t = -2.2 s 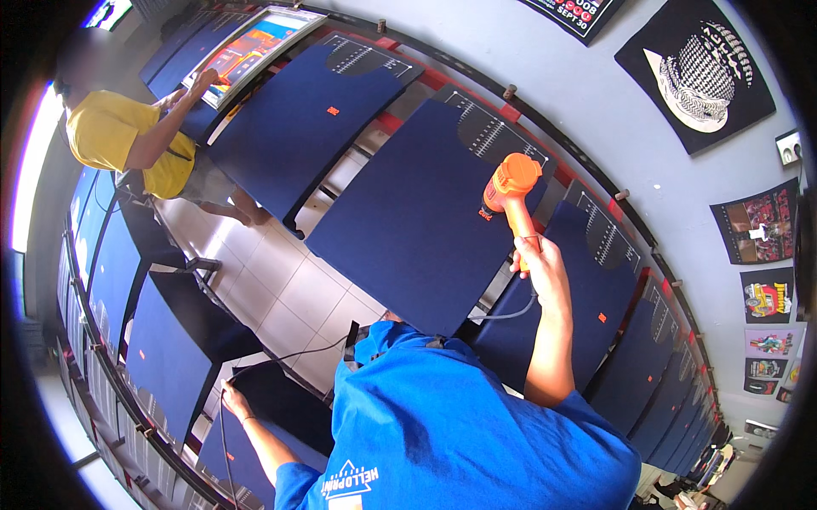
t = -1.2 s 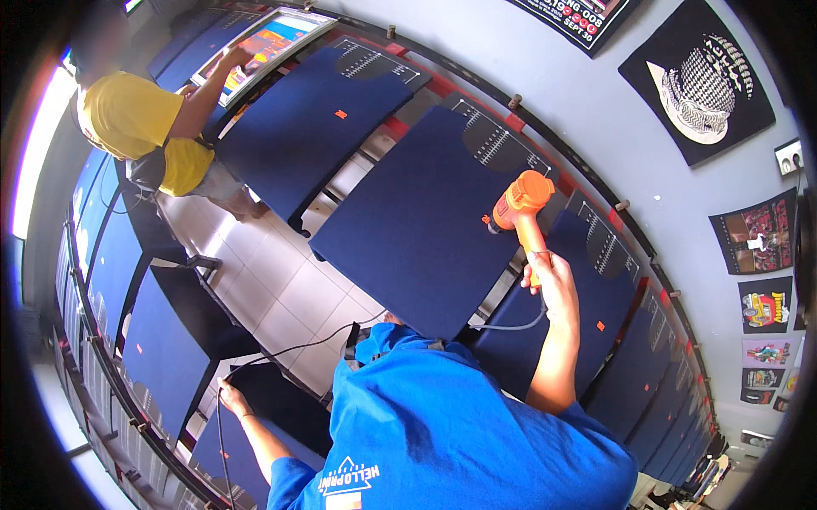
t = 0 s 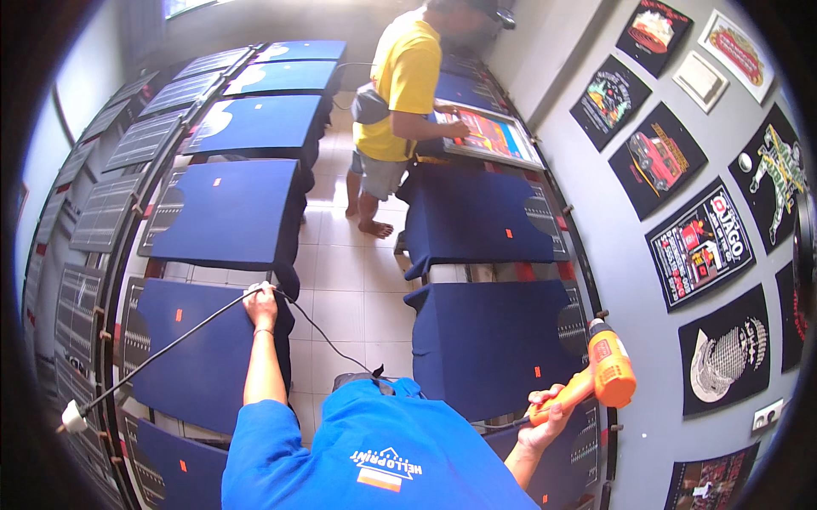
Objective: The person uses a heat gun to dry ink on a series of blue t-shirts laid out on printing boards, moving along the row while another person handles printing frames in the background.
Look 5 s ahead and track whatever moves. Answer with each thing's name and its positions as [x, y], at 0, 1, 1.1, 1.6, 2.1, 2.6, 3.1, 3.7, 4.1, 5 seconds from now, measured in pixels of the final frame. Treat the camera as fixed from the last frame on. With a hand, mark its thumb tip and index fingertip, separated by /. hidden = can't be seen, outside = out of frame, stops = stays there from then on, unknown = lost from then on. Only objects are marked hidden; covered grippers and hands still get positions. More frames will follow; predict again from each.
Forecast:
orange heat gun: [604, 374] [481, 424] [485, 423] [504, 428] stops
black power cord: [262, 289] [263, 454] [261, 460] [258, 454] stops
left hand: [266, 286]/[269, 290] [280, 437]/[279, 429] [278, 445]/[276, 437] [281, 444]/[279, 441] stops
right hand: [553, 400]/[574, 375] [472, 443]/[464, 431] [479, 443]/[470, 431] [496, 435]/[487, 431] stops

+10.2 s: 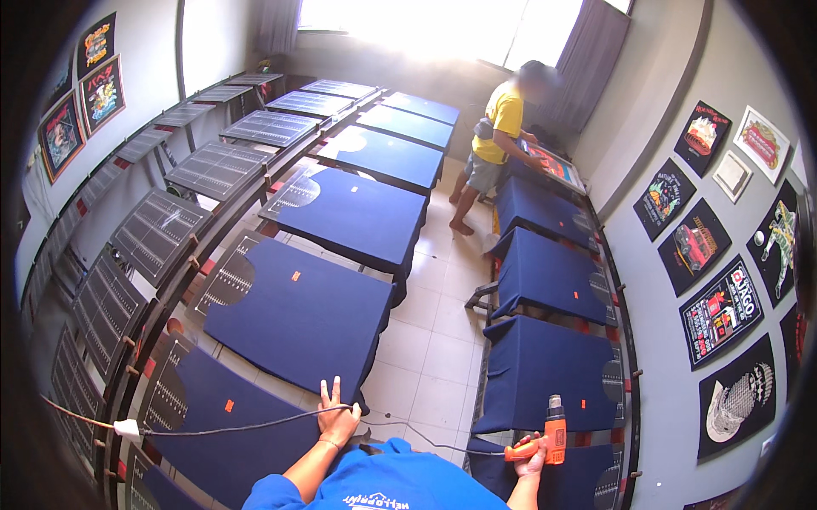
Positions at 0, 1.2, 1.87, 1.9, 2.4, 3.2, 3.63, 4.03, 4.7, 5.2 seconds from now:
black power cord: [332, 408] [334, 407] [333, 408] [332, 408] [333, 409] [333, 407] [334, 407] [333, 406] [333, 407] [359, 401]
left hand: [357, 407]/[348, 405] [357, 407]/[349, 406] [356, 407]/[349, 403] [356, 407]/[349, 403] [356, 407]/[350, 404] [357, 410]/[340, 385] [356, 407]/[348, 402] [356, 407]/[348, 402] [355, 406]/[347, 400] [373, 402]/[367, 406]

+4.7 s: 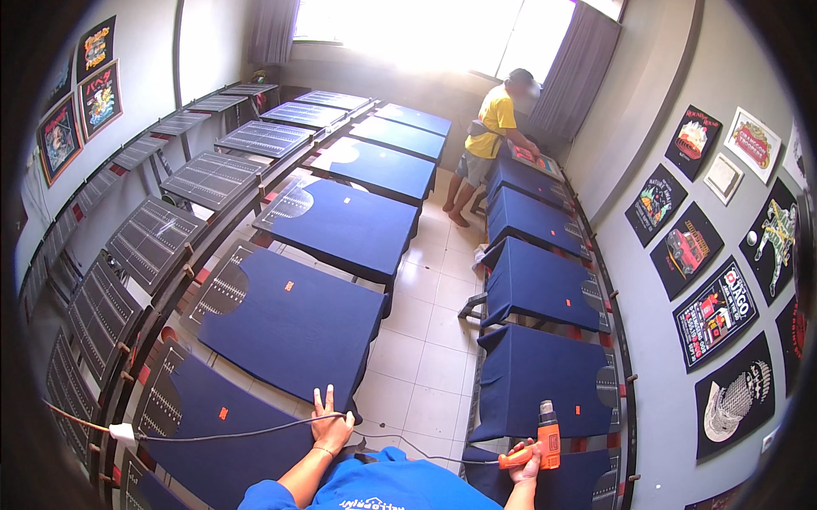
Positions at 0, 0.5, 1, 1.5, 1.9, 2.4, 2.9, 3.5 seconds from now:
orange heat gun: [546, 444] [543, 441] [547, 408] [549, 304] [562, 277] [598, 263] [598, 282] [595, 282]
black power cord: [327, 416] [353, 409] [375, 385] [426, 306] [413, 266] [431, 200] [462, 195] [443, 208]
left hand: [349, 414]/[341, 409] [367, 410]/[361, 414] [388, 386]/[380, 392] [434, 306]/[428, 312] [409, 255]/[404, 268] [421, 179]/[418, 190] [448, 158]/[446, 168] [436, 176]/[431, 189]
right hand: [538, 445]/[531, 442] [531, 447]/[527, 443] [535, 420]/[532, 414] [539, 311]/[536, 308] [557, 276]/[549, 280] [590, 268]/[594, 273] [593, 284]/[589, 291] [590, 285]/[586, 291]

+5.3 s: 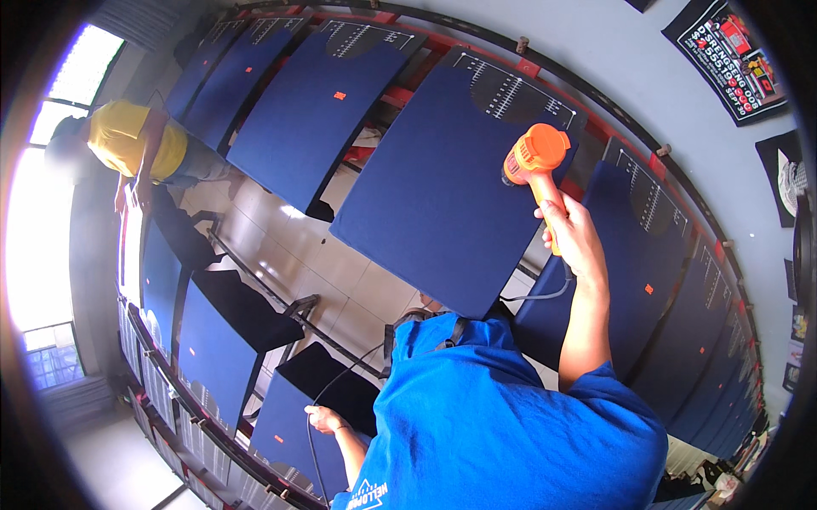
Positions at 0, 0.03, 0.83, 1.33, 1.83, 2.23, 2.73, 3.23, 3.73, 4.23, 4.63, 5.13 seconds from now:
orange heat gun: [537, 163] [538, 163] [548, 193] [317, 153] [291, 62] [321, 58] [322, 58] [319, 60] [320, 59] [329, 59] [291, 88] [204, 72]
black power cord: [319, 395] [319, 395] [240, 329] [218, 288] [216, 316] [214, 301] [188, 279] [188, 282] [192, 287] [213, 280] [215, 277] [200, 283]
left hand: [304, 406]/[321, 412] [304, 406]/[321, 411] [195, 349]/[209, 343] [185, 306]/[197, 301] [181, 349]/[192, 339] [170, 344]/[181, 333] [140, 309]/[152, 299] [141, 314]/[153, 302] [150, 315]/[162, 306] [186, 294]/[197, 292] [194, 288]/[205, 288] [183, 294]/[192, 293]
right hand: [546, 201]/[540, 196] [546, 201]/[541, 196] [550, 231]/[545, 226] [321, 189]/[334, 194] [292, 80]/[306, 84] [321, 72]/[332, 79] [319, 76]/[330, 81] [317, 77]/[328, 80] [317, 78]/[330, 83] [325, 79]/[339, 81] [283, 106]/[299, 107] [202, 82]/[212, 85]

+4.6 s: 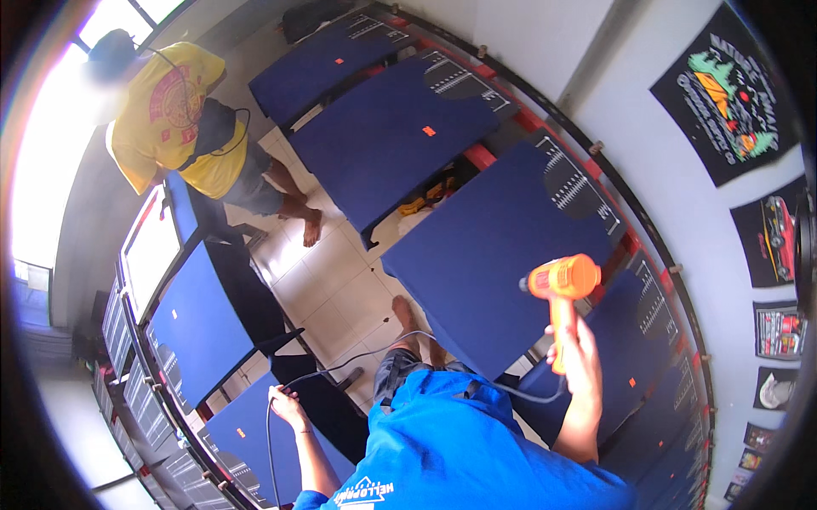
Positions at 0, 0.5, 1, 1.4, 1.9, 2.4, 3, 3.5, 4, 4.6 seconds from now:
orange heat gun: [562, 287] [414, 139] [431, 90] [427, 93] [427, 94] [430, 97] [434, 100] [432, 96] [445, 129] [461, 252]
black power cord: [300, 379] [263, 365] [249, 368] [254, 369] [242, 372] [240, 375] [240, 372] [241, 372] [241, 368] [251, 379]
left hand: [269, 387]/[282, 386] [237, 374]/[249, 373] [228, 370]/[242, 366] [230, 366]/[244, 368] [233, 366]/[240, 368] [231, 365]/[246, 368] [233, 364]/[247, 366] [235, 362]/[249, 362] [235, 358]/[252, 357] [245, 377]/[253, 371]
right hand: [564, 323]/[557, 310] [427, 174]/[421, 171] [434, 108]/[437, 120] [432, 112]/[435, 123] [432, 113]/[434, 124] [436, 118]/[439, 129] [441, 122]/[442, 130] [439, 109]/[439, 118] [445, 156]/[436, 148] [470, 292]/[455, 279]

